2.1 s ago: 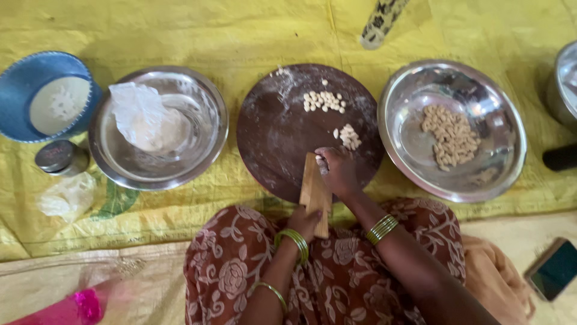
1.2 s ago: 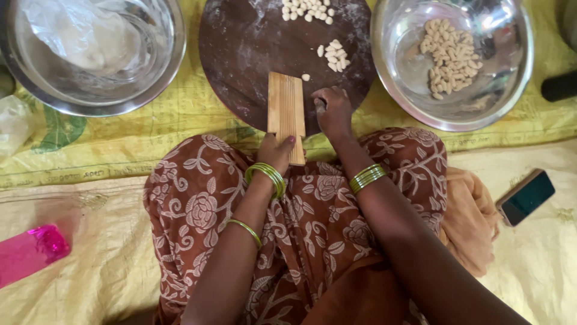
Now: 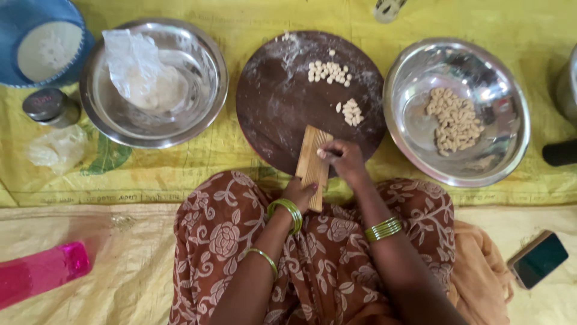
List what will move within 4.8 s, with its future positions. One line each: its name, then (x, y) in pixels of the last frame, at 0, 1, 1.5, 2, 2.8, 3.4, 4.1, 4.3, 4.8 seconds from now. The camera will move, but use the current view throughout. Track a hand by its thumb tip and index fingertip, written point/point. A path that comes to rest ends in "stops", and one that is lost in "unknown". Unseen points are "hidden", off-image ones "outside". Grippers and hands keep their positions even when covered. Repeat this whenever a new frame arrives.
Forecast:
small dough piece: (320, 152) (318, 140) (322, 139) (336, 127) hidden hidden hidden hidden hidden
small dough piece: hidden hidden hidden hidden hidden (335, 140) (328, 144) (321, 149) (319, 150)
right hand: (321, 155)/(322, 149) (315, 140)/(322, 131) (323, 129)/(332, 126) (336, 128)/(341, 126) (348, 87)/(349, 81) (342, 139)/(339, 136) (328, 147)/(329, 143) (322, 150)/(322, 145) (316, 150)/(326, 144)

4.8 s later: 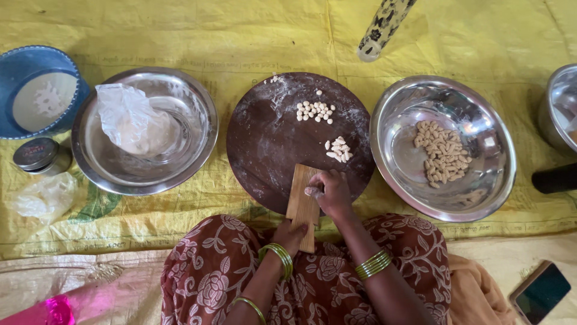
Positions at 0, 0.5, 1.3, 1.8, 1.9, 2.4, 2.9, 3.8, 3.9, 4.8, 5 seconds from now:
small dough piece: (308, 191) (311, 182) (324, 170) (341, 158) (341, 161) (316, 187) (322, 184) (315, 193) (316, 193) (314, 184) (314, 179)
right hand: (306, 191)/(315, 185) (311, 179)/(320, 165) (325, 170)/(330, 167) (346, 166)/(343, 158) (346, 172)/(343, 162) (317, 186)/(316, 184) (323, 184)/(323, 179) (315, 193)/(315, 188) (315, 193)/(315, 188) (311, 185)/(321, 169) (314, 178)/(322, 169)

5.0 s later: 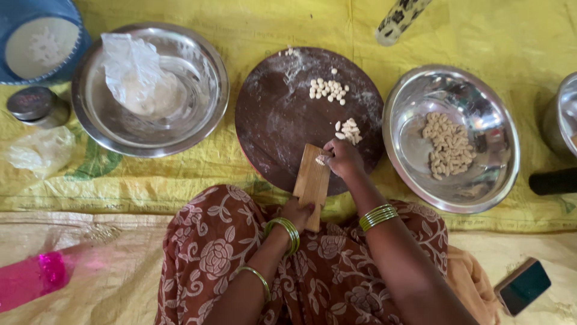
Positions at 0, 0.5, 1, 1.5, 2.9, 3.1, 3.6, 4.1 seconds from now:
small dough piece: (320, 160) (323, 156) (357, 135) hidden hidden hidden hidden hidden
small dough piece: hidden hidden hidden (348, 113) (315, 177) (314, 176) (316, 164) (320, 156)
right hand: (320, 158)/(329, 150) (328, 150)/(332, 149) (358, 138)/(360, 133) (347, 111)/(350, 108) (314, 179)/(314, 173) (312, 178)/(315, 171) (315, 164)/(323, 150) (321, 150)/(323, 148)

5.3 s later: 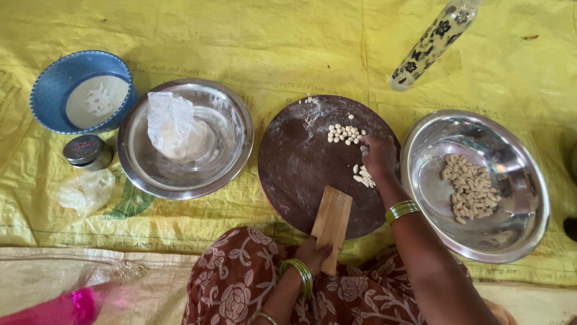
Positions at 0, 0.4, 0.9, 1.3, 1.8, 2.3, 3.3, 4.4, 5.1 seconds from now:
small dough piece: hidden hidden (344, 167) (346, 204) (335, 214) (338, 206) (344, 193) hidden hidden
right hand: (363, 147)/(362, 142) (355, 144)/(358, 143) (345, 170)/(349, 167) (346, 206)/(347, 202) (333, 215)/(337, 211) (335, 206)/(342, 199) (345, 196)/(349, 191) (364, 141)/(372, 126) (385, 149)/(386, 145)

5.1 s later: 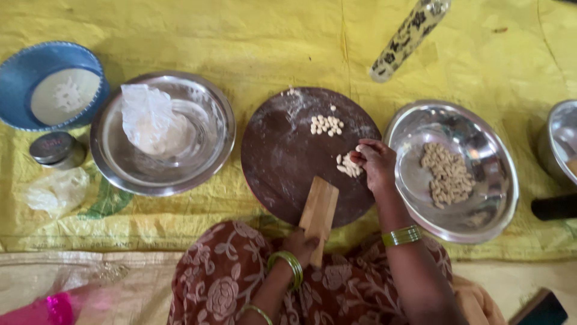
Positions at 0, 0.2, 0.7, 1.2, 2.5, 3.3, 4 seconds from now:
small dough piece: (359, 148) (336, 191) (322, 207) (319, 206) (321, 192) hidden hidden
small dough piece: hidden hidden hidden hidden hidden (346, 142) (338, 188)
right hand: (361, 146)/(361, 142) (335, 193)/(335, 187) (321, 208)/(323, 206) (315, 206)/(323, 197) (320, 195)/(321, 188) (345, 140)/(346, 138) (338, 190)/(338, 185)

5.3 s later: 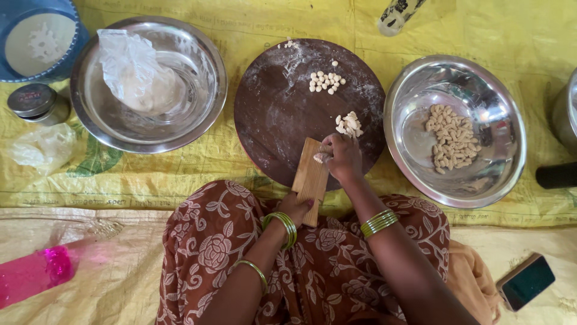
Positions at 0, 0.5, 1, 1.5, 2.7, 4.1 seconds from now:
small dough piece: (318, 158) (319, 152) (345, 125) hidden hidden hidden
small dough piece: hidden hidden hidden hidden (315, 166) (319, 147)
right hand: (317, 157)/(326, 144) (325, 140)/(326, 139) (348, 127)/(350, 121) (334, 103)/(335, 98) (313, 168)/(316, 165) (324, 142)/(325, 141)

